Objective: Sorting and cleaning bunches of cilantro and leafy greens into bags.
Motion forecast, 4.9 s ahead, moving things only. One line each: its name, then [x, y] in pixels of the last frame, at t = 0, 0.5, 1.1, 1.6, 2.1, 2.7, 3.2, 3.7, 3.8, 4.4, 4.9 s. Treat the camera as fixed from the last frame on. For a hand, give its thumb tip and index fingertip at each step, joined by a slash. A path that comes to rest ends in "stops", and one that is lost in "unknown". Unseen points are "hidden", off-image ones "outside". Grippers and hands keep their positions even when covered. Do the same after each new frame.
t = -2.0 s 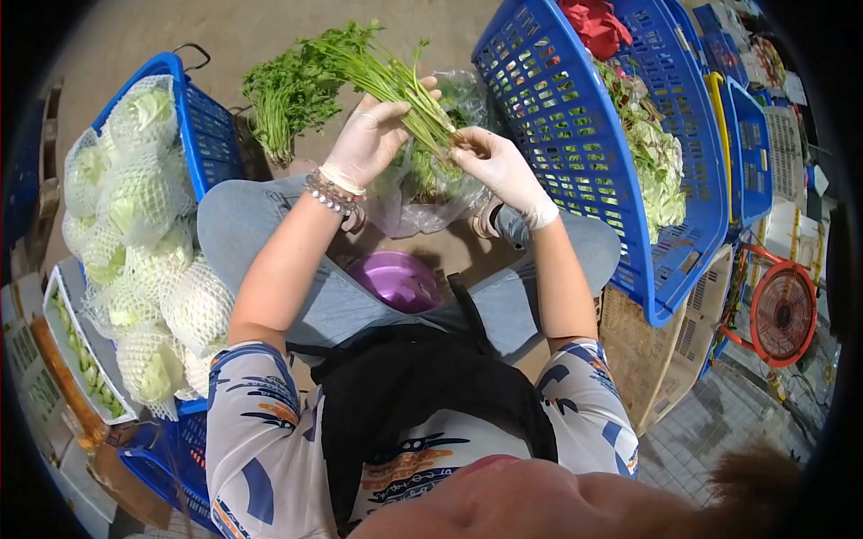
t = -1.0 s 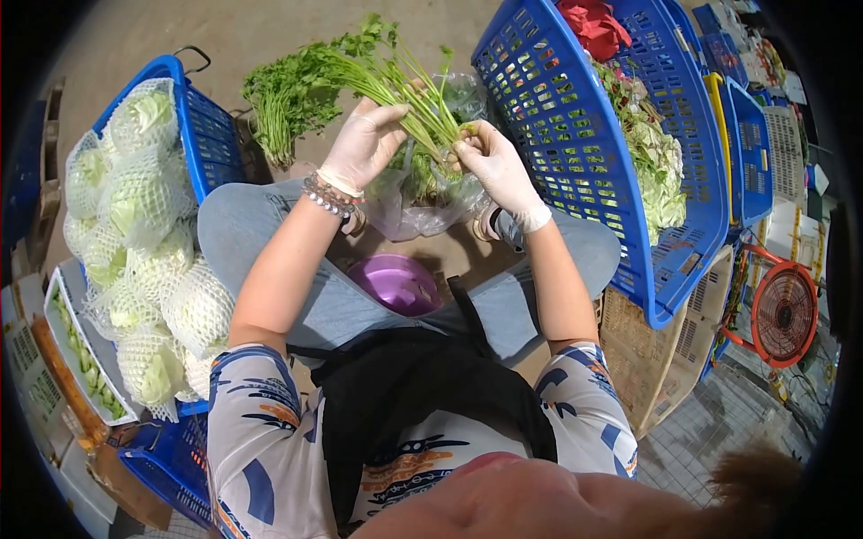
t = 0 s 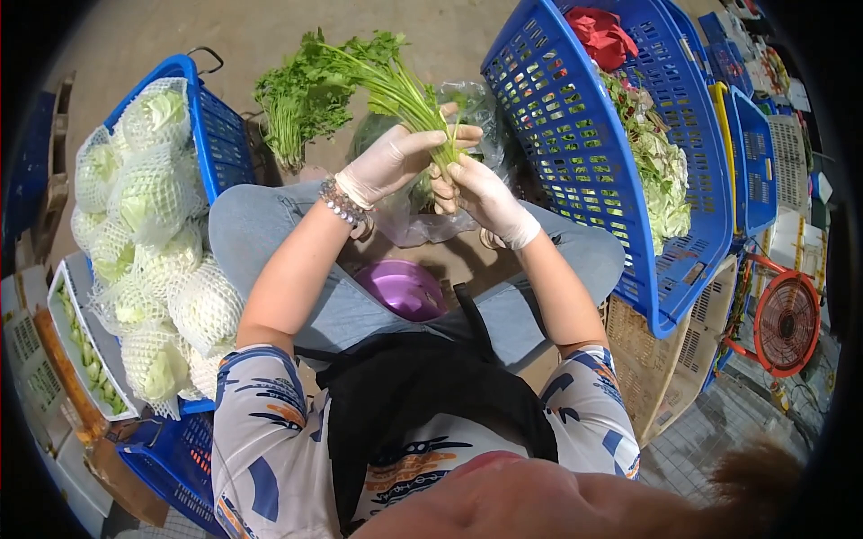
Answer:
slender cilantro bunch: [403, 93] [400, 87] [443, 107] [435, 105] [423, 101] [361, 86] [406, 88] [455, 113] [457, 115] [448, 116] [469, 123]
leafy cilantro sprig: hidden hidden hidden [483, 106] [465, 120] [568, 103] hidden hidden hidden hidden hidden
left hand: [442, 132]/[460, 110] [438, 126]/[454, 115] [464, 170]/[467, 157] [461, 161]/[465, 152] [448, 145]/[454, 139] [390, 95]/[395, 94] [435, 121]/[440, 116] [464, 173]/[468, 165] [464, 170]/[469, 164] [451, 151]/[464, 151] [456, 161]/[473, 169]
right hand: [449, 166]/[433, 173] [460, 166]/[442, 184] [462, 138]/[476, 128] [483, 127]/[477, 123] [472, 133]/[463, 130] [527, 141]/[509, 157] [660, 155]/[678, 148] [467, 137]/[473, 133] [471, 135]/[472, 133] [486, 127]/[473, 128] [506, 118]/[494, 121]

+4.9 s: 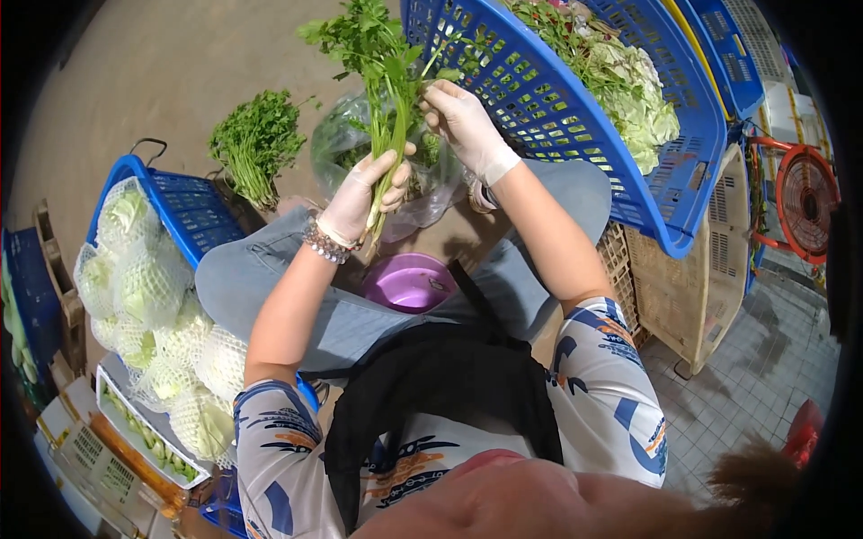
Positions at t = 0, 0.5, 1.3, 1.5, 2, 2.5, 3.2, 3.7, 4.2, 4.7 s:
slender cilantro bunch: [390, 108] [344, 115] [336, 120] [348, 115] [349, 117] [351, 118] [319, 120] [326, 121] [327, 118] [331, 124]
wilted cilantro sprig: hidden [441, 62] [444, 69] [456, 63] outside hidden hidden hidden hidden hidden
thin cilantro stem piece: hidden hidden hidden hidden hidden [403, 110] [419, 67] hidden hidden hidden
left hand: [389, 151]/[412, 151] [372, 136]/[389, 132] [363, 131]/[376, 123] [375, 134]/[393, 128] unknown
right hand: [426, 87]/[417, 94] [424, 87]/[411, 87] [427, 85]/[412, 87] [439, 75]/[423, 80] [555, 40]/[520, 26] [423, 105]/[419, 101] [445, 88]/[437, 66] [397, 141]/[387, 161] [399, 137]/[401, 136] [408, 117]/[415, 117]

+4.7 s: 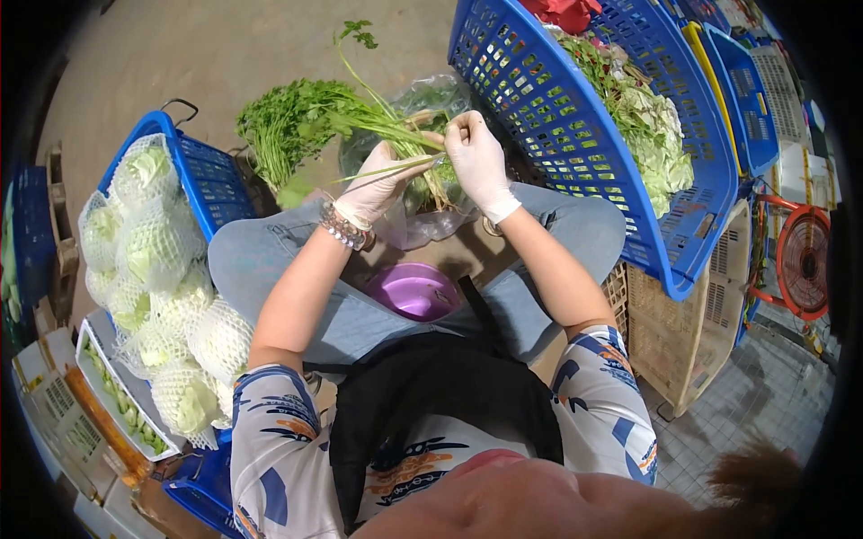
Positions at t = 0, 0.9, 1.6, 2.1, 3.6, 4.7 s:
slender cilantro bunch: [378, 121] [362, 109] [357, 106] [370, 100] [418, 126] [392, 94]
long cilantro stalk: [353, 177] [617, 165] hidden hidden hidden hidden
left hand: [430, 160]/[430, 122] [421, 145]/[423, 123] [426, 146]/[420, 133] [420, 136]/[433, 130] [426, 155]/[429, 156] [397, 136]/[396, 123]
right hand: [451, 130]/[457, 131] [681, 127]/[688, 120] [422, 163]/[417, 147] [422, 165]/[409, 195] [467, 112]/[463, 119] [685, 126]/[652, 80]

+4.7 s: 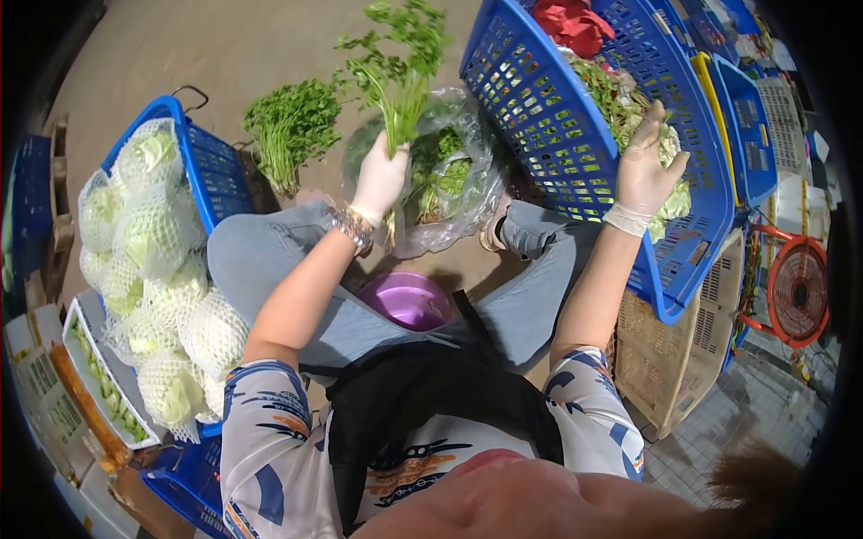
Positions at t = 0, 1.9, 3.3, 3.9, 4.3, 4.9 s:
slender cilantro bunch: [402, 102] [462, 143] [431, 134] [429, 128] [410, 109] [415, 78]
left hand: [403, 145]/[403, 132] [454, 199]/[458, 194] [438, 166]/[442, 178] [429, 171]/[432, 172] [404, 161]/[392, 148] [368, 135]/[368, 109]
right hand: [686, 154]/[658, 108] [470, 139]/[462, 145] [465, 143]/[469, 139] [636, 124]/[607, 93] [540, 109]/[510, 107] [548, 107]/[520, 104]

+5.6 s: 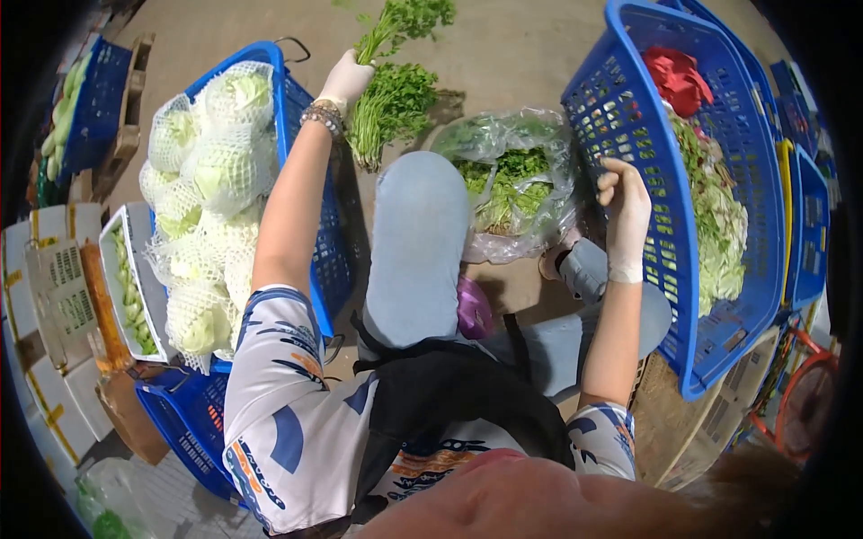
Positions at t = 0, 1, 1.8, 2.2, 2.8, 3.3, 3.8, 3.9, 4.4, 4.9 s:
slender cilantro bunch: [379, 35] [377, 109] hidden hidden hidden hidden hidden hidden hidden hidden
clear plastic bag of greens: [504, 185] [504, 185] [504, 185] [490, 171] [527, 215] [488, 183] [490, 181] [480, 172] [489, 189] [499, 191]
left hand: [378, 65]/[369, 60] [373, 140]/[361, 134] [461, 107]/[456, 103] [492, 213]/[487, 211] [707, 193]/[718, 180] [444, 200]/[443, 199] [452, 204]/[449, 199] [421, 197]/[417, 192] [429, 211]/[424, 213] [471, 219]/[442, 202]
right hand: [631, 172]/[606, 165] [591, 174]/[573, 178] [602, 185]/[589, 180] [586, 184]/[578, 182] [577, 191]/[574, 188] unknown

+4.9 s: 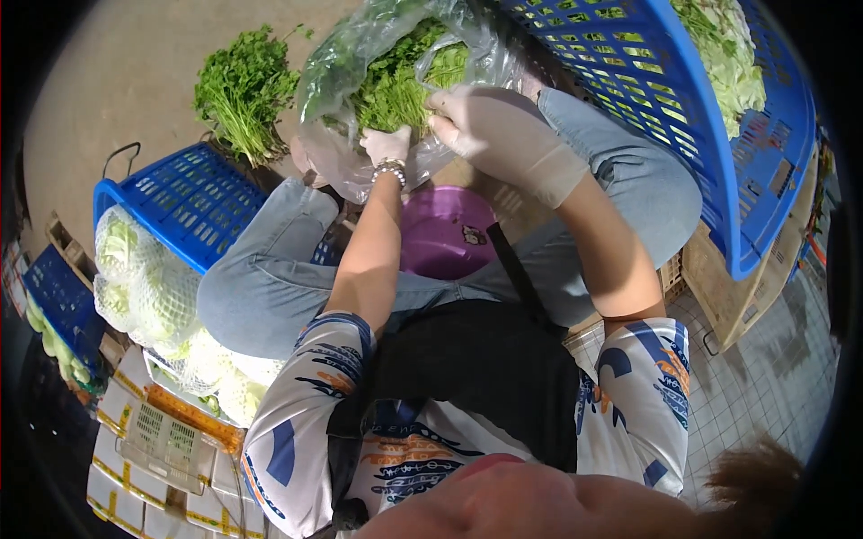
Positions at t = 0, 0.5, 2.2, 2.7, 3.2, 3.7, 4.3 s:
thick cilantro bunch: hidden hidden [338, 92] [385, 63] [364, 89] [378, 83] [465, 39]
clear plastic bag of greens: [403, 92] [420, 88] [375, 90] [426, 100] [408, 83] [389, 113] [389, 113]
left hand: [403, 128]/[363, 131] [381, 131]/[368, 134] [386, 116]/[389, 116] [386, 98]/[391, 111] [377, 127]/[390, 133] [394, 149]/[426, 156] [517, 155]/[523, 137]
right hand: [438, 123]/[441, 108] [447, 122]/[449, 108] [441, 114]/[448, 104] [444, 105]/[452, 98] [442, 88]/[454, 83] [471, 67]/[461, 82] [468, 43]/[435, 25]

